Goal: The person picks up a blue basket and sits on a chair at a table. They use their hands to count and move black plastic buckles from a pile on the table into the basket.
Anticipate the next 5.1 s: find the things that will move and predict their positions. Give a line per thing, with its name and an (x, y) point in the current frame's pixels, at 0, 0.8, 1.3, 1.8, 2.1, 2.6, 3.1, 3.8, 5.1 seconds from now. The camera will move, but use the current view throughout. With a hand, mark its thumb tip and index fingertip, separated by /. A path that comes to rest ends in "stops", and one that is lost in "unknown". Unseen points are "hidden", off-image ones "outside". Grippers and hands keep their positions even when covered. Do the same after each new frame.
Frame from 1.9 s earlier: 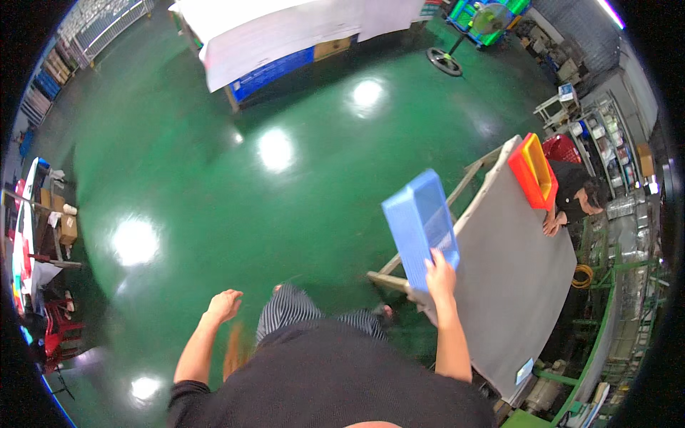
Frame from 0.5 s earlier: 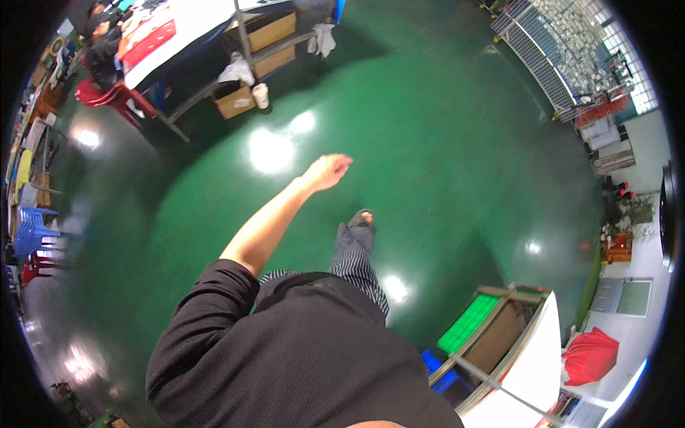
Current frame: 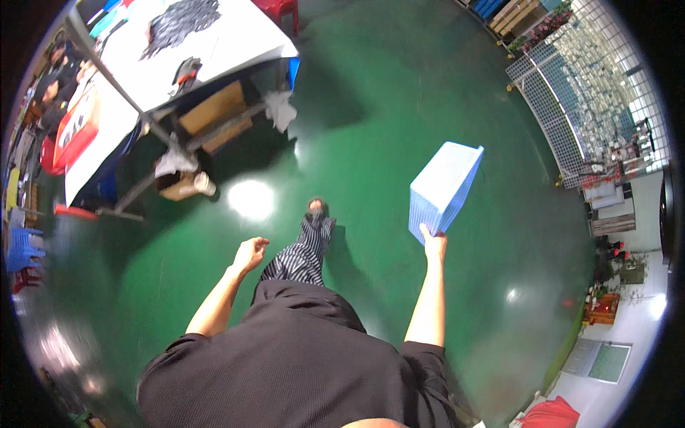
blue plastic basket: (444, 190) (384, 24) outside (172, 35) (174, 23) (177, 19) (197, 14) outside outside
red plastic armchair: (278, 11) (278, 11) (278, 11) (290, 3) (296, 5) outside outside outside outside
left hand: (265, 246)/(267, 241) (336, 13)/(332, 17) (239, 3)/(236, 7) (201, 20)/(192, 30) (199, 7)/(190, 16) outside/(196, 8) outside/(213, 2) outside outside
right hand: (420, 229)/(424, 232) (390, 37)/(393, 38) outside (296, 10)/(287, 9) (303, 15)/(294, 16) outside outside outside outside

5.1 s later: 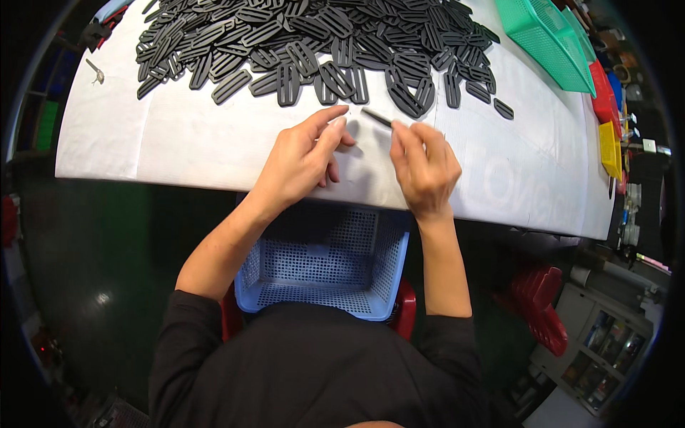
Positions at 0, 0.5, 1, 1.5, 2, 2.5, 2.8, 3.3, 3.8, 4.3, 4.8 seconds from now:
black plastic buckle: (377, 117) (385, 146) (375, 159) (375, 159) (375, 159) (375, 159) (375, 159) (375, 159) (345, 175) hidden hidden
black plastic buckle: (405, 102) (405, 102) (401, 111) (403, 153) (403, 153) (403, 153) (403, 153) (403, 153) (370, 160) hidden hidden
black plastic buckle: (336, 79) (336, 79) (339, 79) (357, 102) (339, 159) (339, 159) (339, 159) (339, 159) (326, 168) hidden hidden
black plastic buckle: (397, 82) (397, 82) (397, 82) (397, 82) (388, 129) (386, 129) (386, 129) (386, 129) (386, 131) hidden hidden
black plastic buckle: (425, 94) (425, 94) (425, 94) (425, 94) (425, 94) (424, 117) (419, 117) (418, 124) hidden hidden hidden
black plastic buckle: (324, 88) (324, 88) (324, 88) (324, 88) (330, 83) (333, 136) (333, 136) (333, 136) (334, 140) hidden hidden
black plastic buckle: (358, 85) (358, 85) (358, 85) (358, 85) (358, 85) (358, 85) (373, 72) (361, 116) (361, 116) hidden hidden
left hand: (341, 126)/(349, 117) (362, 139)/(365, 144) (344, 108)/(340, 91) (345, 114)/(350, 99) (338, 98)/(325, 71) (327, 105)/(320, 95) (360, 82)/(349, 73) (314, 113)/(327, 93) (338, 168)/(356, 128) (317, 238)/(339, 217) (365, 79)/(380, 53)
right hand: (395, 138)/(399, 125) (366, 152)/(381, 128) (406, 122)/(412, 104) (401, 108)/(412, 90) (408, 124)/(408, 115) (435, 125)/(440, 107) (438, 127)/(439, 113) (435, 144)/(427, 122) (381, 135)/(396, 101) (385, 232)/(381, 208) (421, 84)/(414, 63)

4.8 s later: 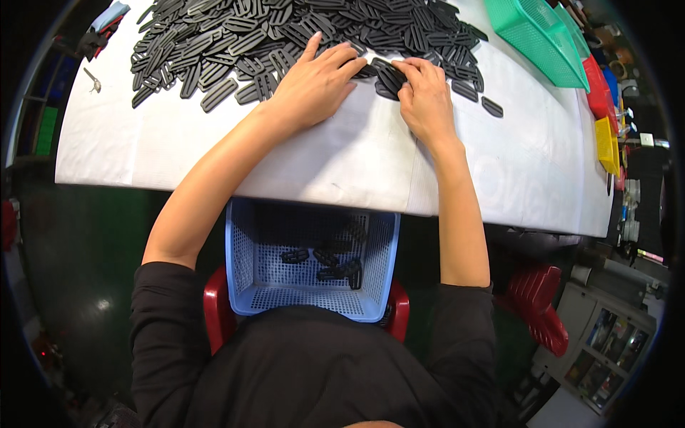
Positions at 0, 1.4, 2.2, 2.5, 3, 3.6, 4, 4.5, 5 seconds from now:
black plastic buckle: (390, 74) (378, 167) stops
black plastic buckle: hidden (350, 94) (354, 138) stops
black plastic buckle: hidden (385, 125) (395, 154) stops
black plastic buckle: hidden (433, 97) (436, 88) (417, 141) stops
black plastic buckle: hidden (385, 79) (392, 84) (399, 88) (366, 128) stops
black plastic buckle: hidden hidden hidden hidden (453, 73) (402, 133) stops
black plastic buckle: hidden hidden hidden hidden hidden (377, 97) (382, 111) (386, 111) (370, 103)
black plastic buckle: hidden hidden hidden hidden (405, 81) (405, 81) (405, 81) (404, 89) (407, 95)
black plastic buckle: hidden hidden hidden hidden hidden (463, 92) (439, 118) (432, 130) (428, 132)
left hand: (349, 84)/(363, 57) (338, 98)/(343, 76) (374, 93)/(389, 74) (384, 92)/(391, 82) (385, 53)/(384, 34) (338, 83)/(341, 73) (379, 98)/(381, 86) (370, 119)/(384, 100) (348, 80)/(354, 69)
right hand: (405, 86)/(398, 65) (389, 129)/(396, 111) (436, 108)/(438, 95) (428, 106)/(435, 99) (441, 94)/(442, 90) (465, 105)/(469, 90) (450, 116)/(446, 107) (418, 91)/(406, 80) (417, 107)/(415, 90)

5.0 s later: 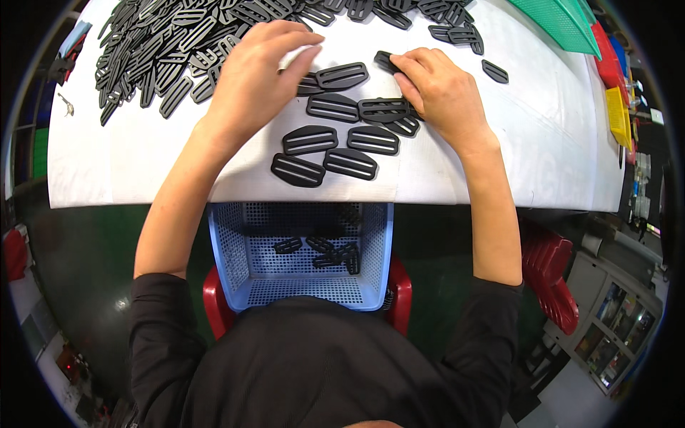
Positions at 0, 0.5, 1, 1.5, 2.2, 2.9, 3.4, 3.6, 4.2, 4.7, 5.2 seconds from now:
black plastic buckle: (386, 62) (407, 68) hidden hidden hidden hidden hidden hidden hidden hidden hidden
black plastic buckle: (495, 72) (495, 72) (495, 72) (455, 79) (381, 100) (413, 108) (413, 108) (401, 111) (381, 152) stops
black plastic buckle: hidden hidden hidden hidden (326, 92) (294, 110) (294, 168) stops
black plastic buckle: hidden hidden hidden hidden (359, 93) (335, 119) (335, 160) stops
black plastic buckle: hidden hidden hidden hidden (366, 71) (363, 72) (363, 72) (365, 75) (351, 131) stops
black plastic buckle: hidden hidden hidden hidden (338, 60) (339, 60) (339, 60) (339, 60) (344, 52) (368, 85) (370, 112)
black plastic buckle: hidden hidden hidden hidden hidden hidden hidden hidden hidden (318, 112) (277, 138)
black plastic buckle: hidden hidden hidden hidden hidden hidden hidden hidden hidden (340, 47) (363, 45)
left hand: (311, 54)/(317, 40) (301, 106)/(307, 64) (311, 194)/(325, 159) (292, 199)/(307, 184) (293, 136)/(299, 106) (298, 124)/(291, 96) (294, 131)/(299, 112) (353, 92)/(351, 72) (331, 56)/(326, 36) (308, 97)/(312, 87) (354, 69)/(348, 53)
right hand: (402, 75)/(398, 54) (404, 76)/(408, 49) (339, 181)/(337, 146) (474, 38)/(493, 32) (380, 56)/(371, 37) (345, 123)/(355, 100) (370, 130)/(383, 110) (392, 115)/(414, 97) (375, 78)/(366, 57) (396, 94)/(381, 80) (389, 63)/(384, 52)

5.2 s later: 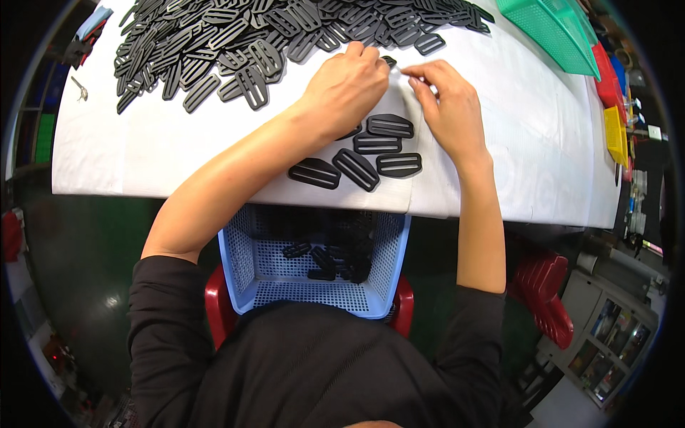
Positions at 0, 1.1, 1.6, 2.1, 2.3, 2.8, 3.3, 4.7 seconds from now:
black plastic buckle: (399, 164) (399, 164) (399, 164) (399, 164) (384, 184) hidden hidden hidden
black plastic buckle: (314, 172) (314, 172) (314, 172) (314, 172) (315, 195) hidden hidden hidden
black plastic buckle: (355, 169) (355, 169) (355, 169) (355, 169) (353, 188) hidden hidden hidden
black plastic buckle: (349, 131) (349, 131) (349, 131) (327, 146) (326, 161) hidden hidden hidden
black plastic buckle: (386, 63) (330, 129) (330, 129) (330, 129) (331, 164) hidden hidden hidden
black plastic buckle: hidden (324, 115) (324, 115) (324, 115) (329, 156) hidden hidden hidden
black plastic buckle: hidden (377, 95) (378, 98) (378, 102) (369, 130) hidden hidden hidden
black plastic buckle: hidden hidden (283, 81) (315, 109) (318, 136) hidden hidden hidden
black plastic buckle: hidden hidden (313, 67) (355, 89) (343, 113) hidden hidden hidden
left hand: (375, 85)/(371, 70) (285, 93)/(278, 76) (267, 82)/(268, 67) (310, 117)/(318, 93) (314, 141)/(319, 120) (292, 181)/(299, 167) (310, 74)/(319, 52) (275, 159)/(284, 135)
right hand: (409, 82)/(405, 72) (378, 77)/(375, 67) (335, 65)/(318, 55) (368, 92)/(362, 76) (356, 123)/(352, 105) (355, 198)/(355, 192) (322, 6)/outside (338, 171)/(345, 156)

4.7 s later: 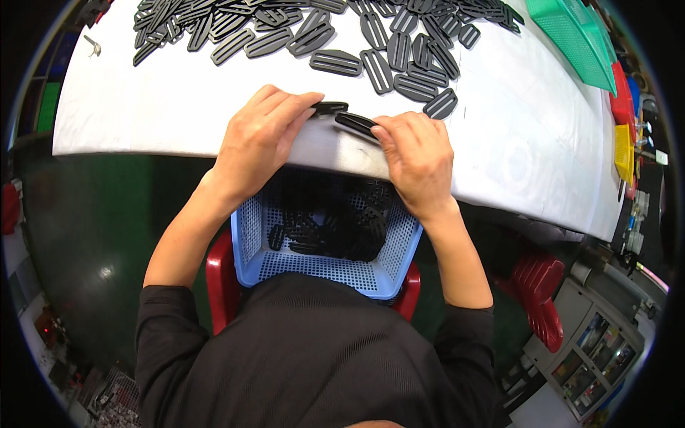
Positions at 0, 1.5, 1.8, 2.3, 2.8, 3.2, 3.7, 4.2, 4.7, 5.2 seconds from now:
black plastic buckle: (327, 108) (315, 130) (315, 130) (315, 130) hidden hidden hidden hidden hidden hidden
black plastic buckle: (359, 126) (361, 142) (361, 142) (361, 142) hidden hidden hidden hidden hidden hidden
black plastic buckle: hidden (355, 36) (342, 83) (342, 83) hidden hidden hidden hidden hidden hidden
black plastic buckle: hidden (317, 27) (335, 40) (334, 70) hidden hidden hidden hidden hidden hidden
black plastic buckle: hidden hidden (408, 56) (381, 58) (420, 90) (420, 90) (426, 89) (398, 134) stops
black plastic buckle: (440, 104) (440, 104) (440, 104) (442, 105) (443, 106) (436, 117) (423, 162) stops
black plastic buckle: hidden hidden hidden hidden (444, 79) (444, 79) (444, 79) (440, 90) (447, 128) (447, 128)
black plastic buckle: hidden hidden hidden hidden (437, 54) (437, 54) (437, 54) (432, 60) (399, 112) (384, 115)
black plastic buckle: hidden hidden hidden hidden (458, 56) (458, 56) (458, 56) (458, 56) (456, 54) (413, 108)
black plastic buckle: hidden hidden hidden hidden hidden hidden hidden hidden (400, 22) (409, 41)
left hand: (305, 120)/(318, 96) (316, 40)/(311, 17) (320, 46)/(322, 32) (323, 59)/(338, 34) (370, 192)/(397, 167) (359, 119)/(385, 95) (404, 93)/(425, 76) (411, 59)/(438, 51) (403, 97)/(407, 90) (407, 66)/(408, 39)
right hand: (369, 139)/(379, 125) (377, 46)/(375, 43) (417, 52)/(425, 45) (397, 58)/(397, 54) (463, 100)/(461, 83) (448, 129)/(444, 108) (447, 115)/(449, 105) (446, 108)/(454, 100) (446, 66)/(462, 51) (437, 47)/(449, 39)

